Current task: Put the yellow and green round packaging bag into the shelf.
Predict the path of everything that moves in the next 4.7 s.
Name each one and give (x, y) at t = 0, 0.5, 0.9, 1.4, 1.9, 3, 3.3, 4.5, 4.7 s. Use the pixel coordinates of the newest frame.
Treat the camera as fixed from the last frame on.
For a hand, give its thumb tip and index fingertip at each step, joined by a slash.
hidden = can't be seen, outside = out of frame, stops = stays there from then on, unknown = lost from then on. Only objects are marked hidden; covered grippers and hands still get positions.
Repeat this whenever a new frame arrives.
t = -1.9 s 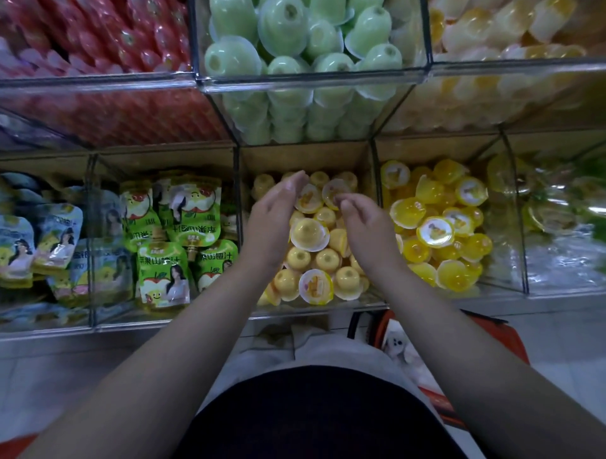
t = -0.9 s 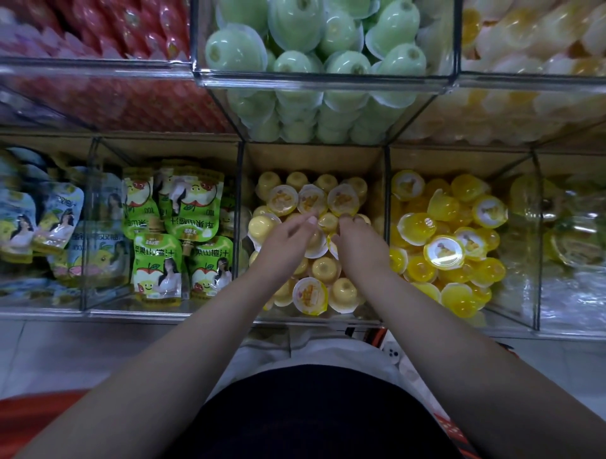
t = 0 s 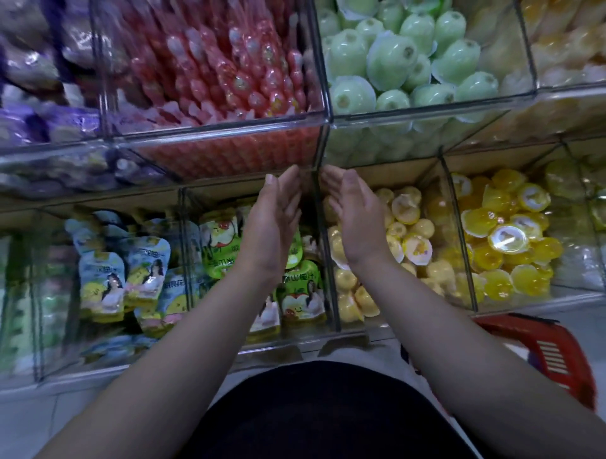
bunch of red jelly sticks: (265, 71) (265, 71) (265, 71) (247, 59) (256, 44) (254, 46) (256, 42) (263, 54) (269, 62)
left hand: (269, 176)/(295, 167) (173, 145)/(235, 131) (126, 18)/(166, 13) (215, 10)/(241, 35) (256, 15)/(231, 11) (236, 22)/(210, 9) (249, 20)/outside (191, 27)/(186, 24) (189, 18)/(185, 16)
right hand: (343, 168)/(321, 165) (273, 144)/(260, 131) (251, 9)/(262, 15) (239, 8)/(265, 20) (255, 30)/(258, 28) (250, 45)/outside (251, 42)/outside (226, 35)/(232, 28) (203, 46)/(194, 54)

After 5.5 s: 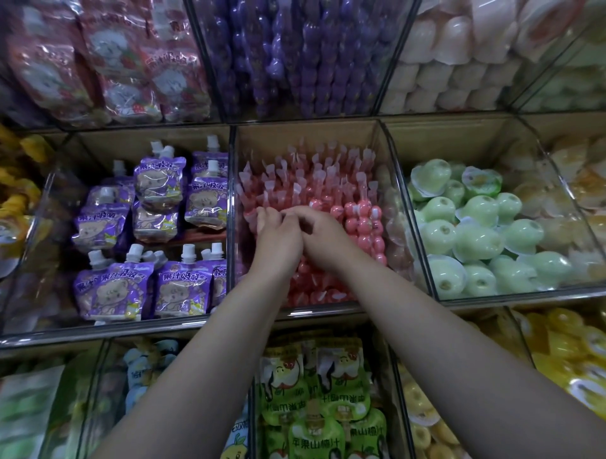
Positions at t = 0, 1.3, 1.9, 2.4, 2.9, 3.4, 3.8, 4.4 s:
purple spouted jelly pouch: (159, 182) (159, 182) (159, 182) (159, 182) (159, 182) (152, 176) (147, 180) (71, 220)
left hand: (286, 212)/(270, 202) (268, 256)/(274, 224) (204, 261)/(226, 230) (85, 251)/(121, 227) (77, 219)/(120, 205) (121, 179)/(162, 184) (122, 181)/(162, 183) (26, 285)/(91, 248)
right hand: (288, 227)/(275, 215) (362, 239)/(329, 230) (282, 245)/(260, 239) (177, 244)/(166, 237) (162, 224)/(172, 213) (160, 183)/(174, 179) (160, 188)/(178, 175) (106, 275)/(127, 249)

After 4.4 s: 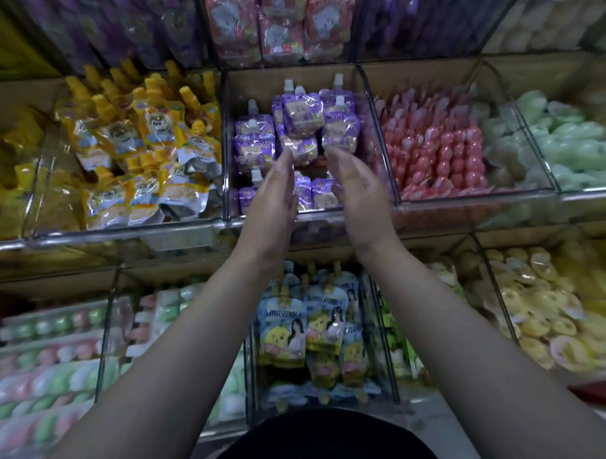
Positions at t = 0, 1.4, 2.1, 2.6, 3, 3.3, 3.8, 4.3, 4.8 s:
blue pomelo juice pouch: hidden (326, 315) (332, 326) (331, 338) (332, 345) (330, 347) (328, 351) (325, 357) (325, 357)
blue pomelo juice pouch: (283, 330) (283, 330) (283, 330) (283, 348) (284, 356) stops
left hand: (283, 158)/(290, 148) (309, 312)/(316, 313) (322, 342)/(314, 331) (319, 348)/(308, 338) (320, 361)/(316, 348) (327, 379)/(317, 357) (324, 377)/(315, 352) (291, 328)/(294, 311) (249, 315)/(261, 294)
right hand: (336, 154)/(322, 147) (323, 349)/(320, 312) (340, 360)/(343, 323) (345, 348)/(347, 352) (353, 367)/(352, 329) (346, 375)/(344, 350) (335, 368)/(339, 367) (334, 310)/(319, 315) (302, 304)/(285, 304)

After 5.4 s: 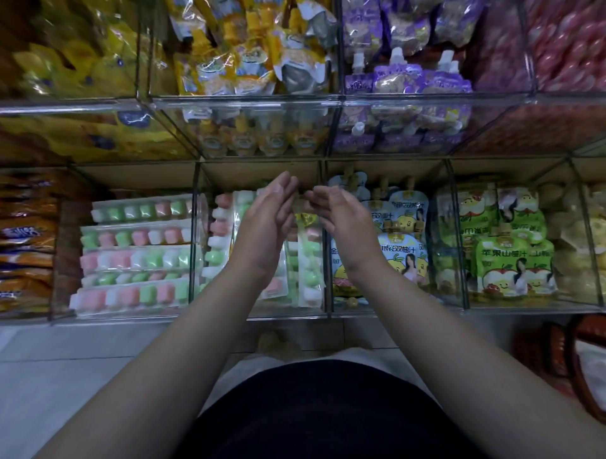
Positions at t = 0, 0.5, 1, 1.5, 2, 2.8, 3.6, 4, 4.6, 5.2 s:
orange spouted jelly pouch: (317, 17) (317, 17) (317, 17) (317, 17) (317, 17) (317, 17) (305, 7) (307, 27) (218, 29) (222, 52)
left hand: (279, 187)/(286, 173) (255, 199)/(259, 184) (259, 248)/(245, 216) (244, 241)/(237, 209) (238, 201)/(240, 181) (243, 70)/(241, 44) (270, 12)/outside outside (204, 30)/(183, 4) (194, 66)/(204, 38)
right hand: (328, 185)/(309, 189) (280, 203)/(274, 204) (264, 243)/(280, 225) (257, 234)/(272, 226) (264, 195)/(261, 187) (283, 61)/(283, 45) outside (294, 40)/(306, 10) (214, 54)/(202, 27) (203, 71)/(200, 45)

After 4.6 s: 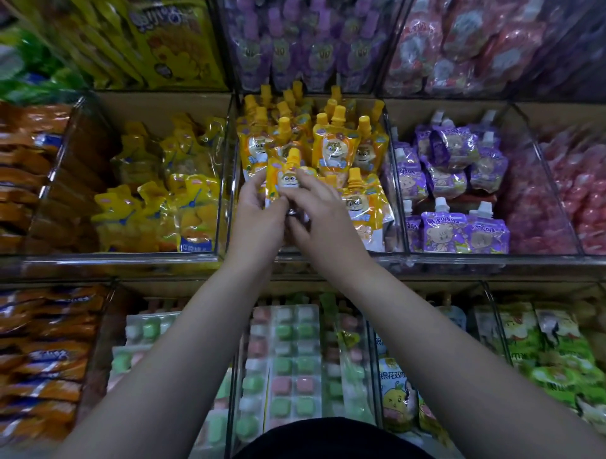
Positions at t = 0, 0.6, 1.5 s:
orange spouted jelly pouch: (287, 183) (284, 198) (281, 209)
left hand: (284, 196)/(263, 170) (269, 220)/(277, 193) (293, 223)/(294, 207)
right hand: (290, 214)/(280, 190) (276, 224)/(272, 197) (309, 219)/(320, 200)

